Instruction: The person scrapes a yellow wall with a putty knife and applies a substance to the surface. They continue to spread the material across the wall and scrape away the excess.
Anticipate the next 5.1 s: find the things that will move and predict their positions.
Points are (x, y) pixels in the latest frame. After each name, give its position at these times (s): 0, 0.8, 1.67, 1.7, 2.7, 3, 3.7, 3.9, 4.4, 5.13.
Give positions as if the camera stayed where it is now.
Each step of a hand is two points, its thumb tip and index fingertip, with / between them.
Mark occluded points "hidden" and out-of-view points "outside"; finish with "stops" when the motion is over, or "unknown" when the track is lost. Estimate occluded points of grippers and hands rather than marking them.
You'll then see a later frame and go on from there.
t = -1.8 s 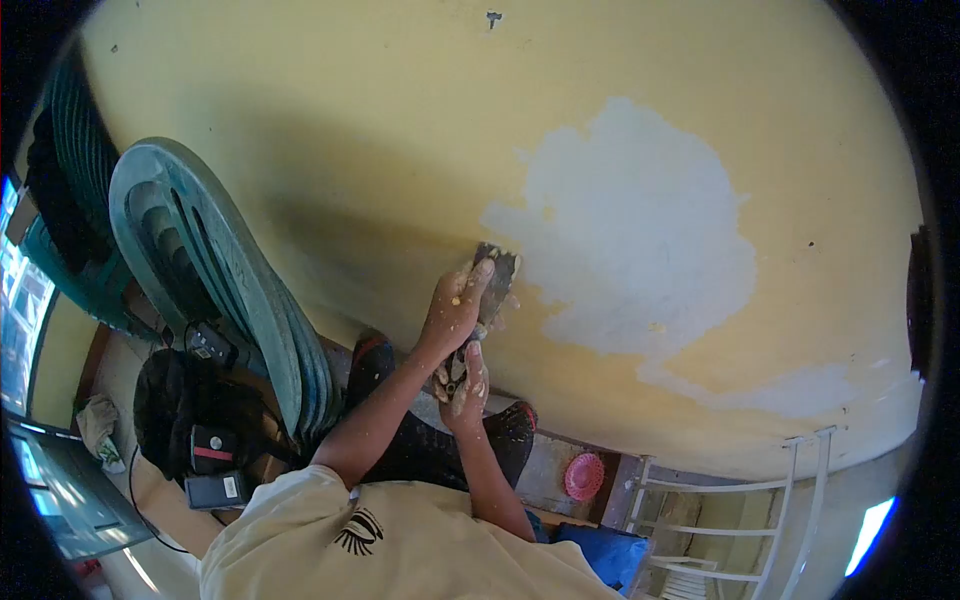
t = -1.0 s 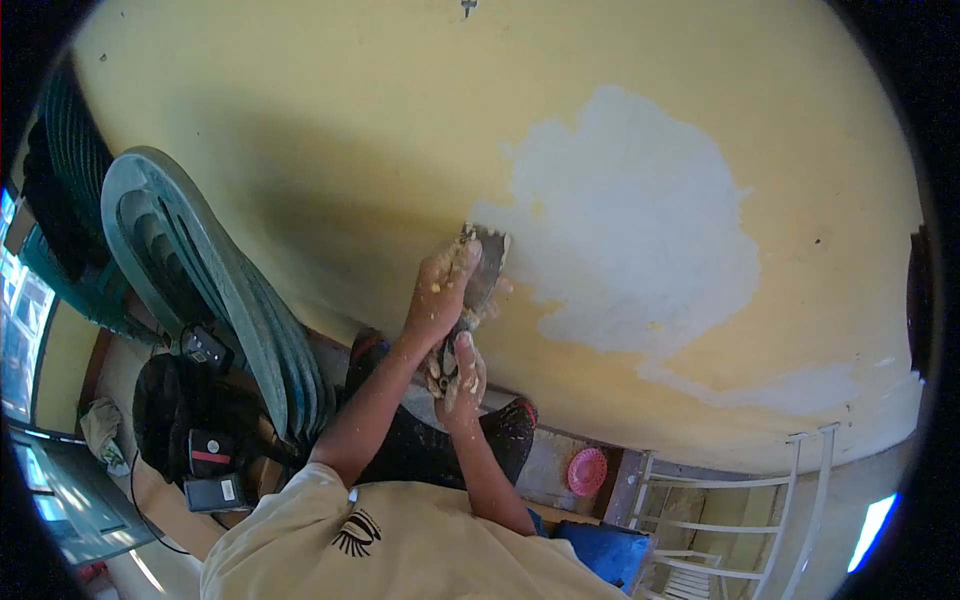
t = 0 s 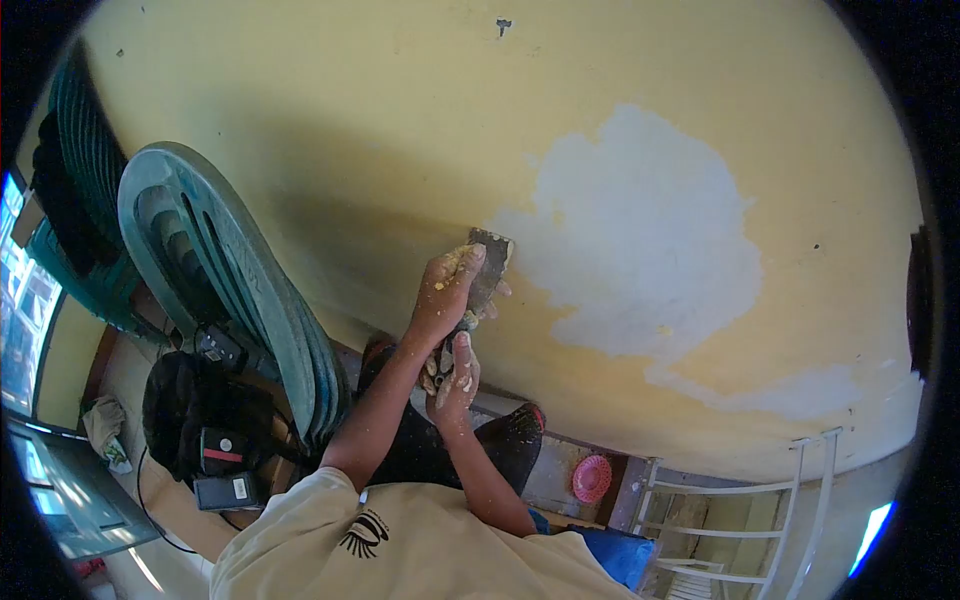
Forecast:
metal putty knife with dark handle: (473, 307) (450, 361) (498, 392) (501, 392) (525, 363) (517, 373) (499, 392) (520, 413) (512, 373) (500, 384)
left hand: (480, 250)/(493, 268) (430, 320)/(445, 320) (502, 365)/(515, 376) (504, 364)/(516, 376) (546, 330)/(549, 338) (533, 339)/(539, 348) (471, 366)/(477, 370) (460, 398)/(459, 400) (522, 347)/(525, 354) (492, 360)/(496, 362)
right hand: (464, 337)/(442, 348) (451, 393)/(452, 388) (495, 413)/(479, 423) (497, 411)/(481, 421) (512, 383)/(492, 391) (513, 386)/(496, 397) (494, 417)/(502, 419) (514, 436)/(523, 438) (506, 388)/(494, 394) (500, 408)/(510, 405)

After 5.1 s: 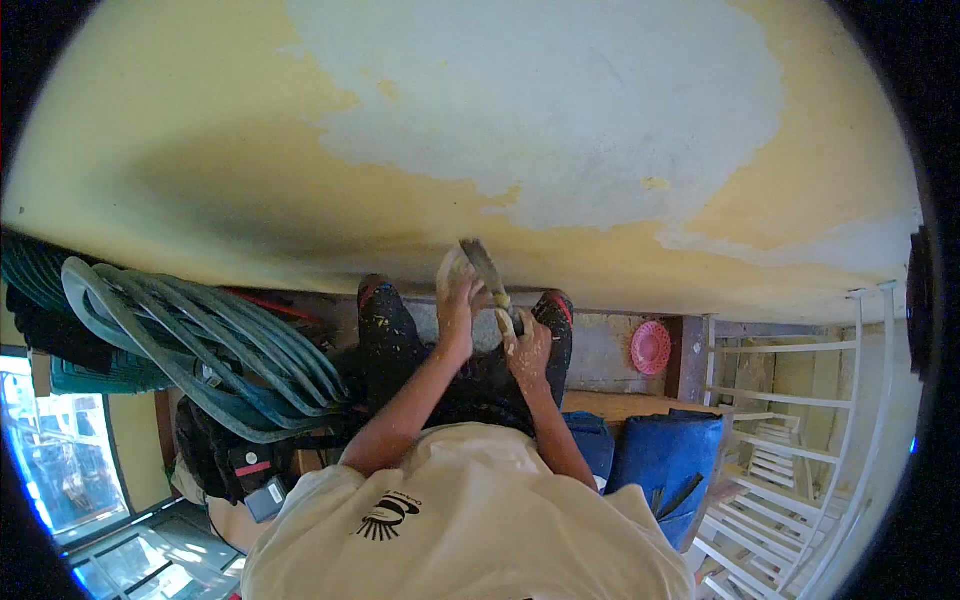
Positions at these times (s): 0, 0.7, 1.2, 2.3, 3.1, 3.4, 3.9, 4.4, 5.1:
metal putty knife with dark handle: (497, 291) (504, 285) (497, 273) (495, 276) (500, 270) (499, 276) (503, 272) (514, 256) (534, 291)
left hand: (470, 271)/(480, 269) (495, 246)/(493, 261) (492, 231)/(482, 250) (491, 226)/(483, 243) (497, 217)/(480, 243) (496, 224)/(483, 248) (502, 215)/(493, 241) (512, 200)/(502, 224) (519, 253)/(535, 261)
right hand: (504, 319)/(516, 311) (500, 304)/(494, 321) (486, 296)/(488, 293) (491, 295)/(480, 317) (492, 293)/(483, 318) (496, 297)/(484, 322) (498, 289)/(487, 317) (510, 284)/(494, 305) (528, 319)/(524, 323)

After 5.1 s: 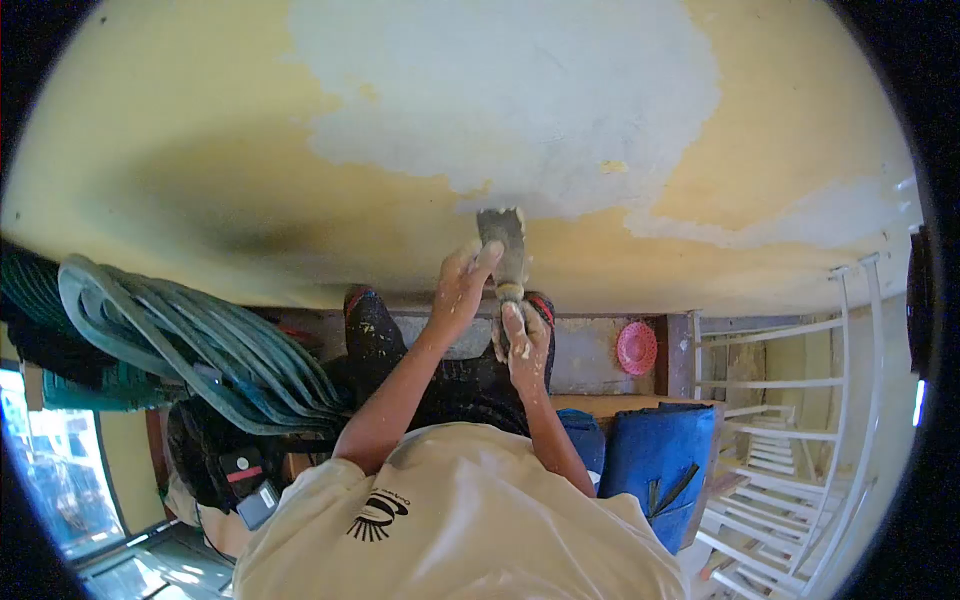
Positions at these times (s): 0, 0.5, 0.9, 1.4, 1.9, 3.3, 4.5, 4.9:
metal putty knife with dark handle: (509, 282) (496, 267) (496, 259) (496, 261) (490, 260) (459, 271) (477, 255) (482, 276)
left hand: (491, 243)/(507, 252) (497, 220)/(506, 224) (496, 210)/(506, 222) (495, 220)/(504, 229) (491, 223)/(500, 234) (455, 231)/(468, 244) (467, 217)/(481, 222) (459, 261)/(476, 252)
right hand: (505, 310)/(502, 316) (498, 284)/(486, 294) (497, 282)/(485, 295) (499, 284)/(486, 297) (496, 282)/(481, 298) (464, 289)/(451, 307) (484, 291)/(473, 289) (477, 314)/(498, 304)

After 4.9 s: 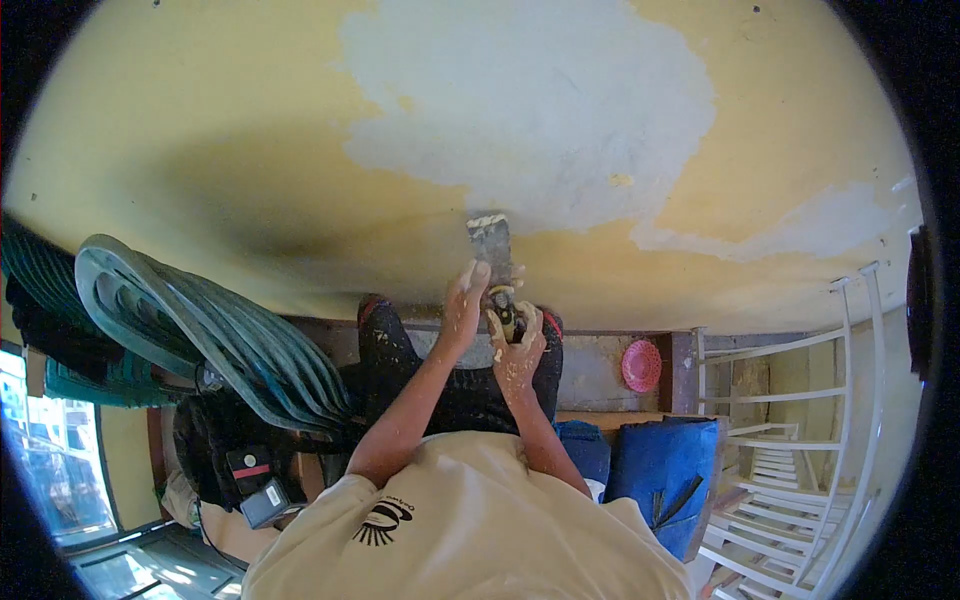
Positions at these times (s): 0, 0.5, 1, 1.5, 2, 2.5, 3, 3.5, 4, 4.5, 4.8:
metal putty knife with dark handle: (499, 280) (494, 275) (498, 264) (471, 283) (460, 278) (467, 277) (462, 267) (464, 270) (490, 353) (508, 291) (498, 291)
left hand: (478, 265)/(494, 259) (496, 235)/(506, 242) (497, 222)/(510, 234) (464, 247)/(478, 249) (462, 234)/(472, 250) (465, 234)/(474, 244) (461, 223)/(469, 230) (465, 219)/(473, 229) (461, 336)/(455, 335) (500, 253)/(507, 261) (497, 251)/(504, 258)
right hand: (493, 317)/(514, 308) (494, 299)/(491, 296) (500, 286)/(490, 283) (472, 318)/(493, 302) (458, 300)/(453, 312) (465, 303)/(456, 309) (457, 297)/(457, 297) (456, 294)/(454, 289) (488, 367)/(496, 373) (503, 322)/(503, 312) (492, 307)/(491, 317)

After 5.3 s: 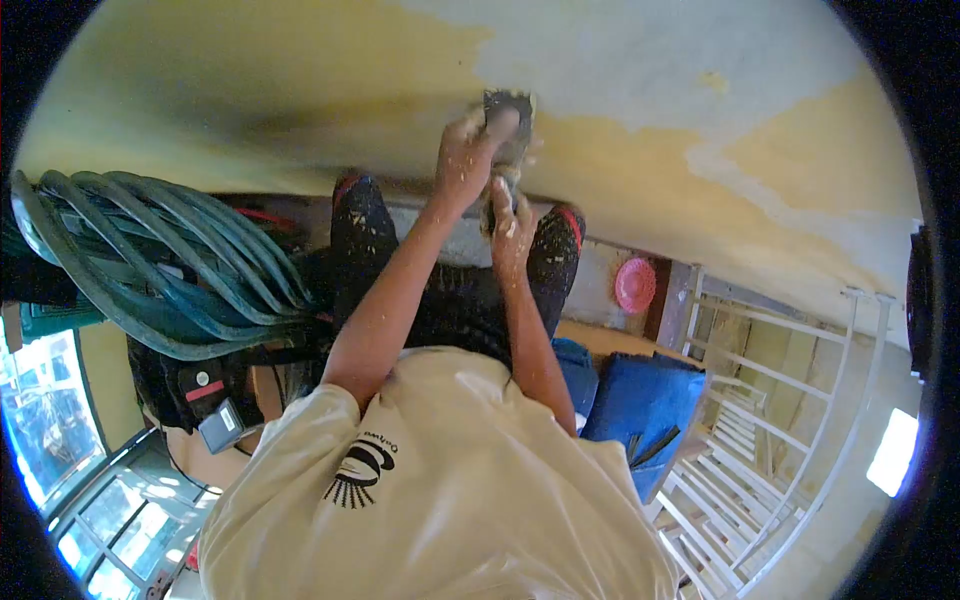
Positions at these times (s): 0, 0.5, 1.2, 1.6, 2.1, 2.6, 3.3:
left hand: (511, 116)/(521, 121) (514, 126)/(519, 128) (514, 124)/(520, 131) (522, 124)/(527, 129) (519, 130)/(528, 140) (513, 119)/(521, 127) (511, 115)/(520, 127)
right hand: (489, 200)/(493, 188) (488, 191)/(474, 209) (487, 186)/(475, 203) (495, 186)/(480, 211) (499, 194)/(481, 224) (489, 188)/(473, 216) (487, 191)/(475, 209)

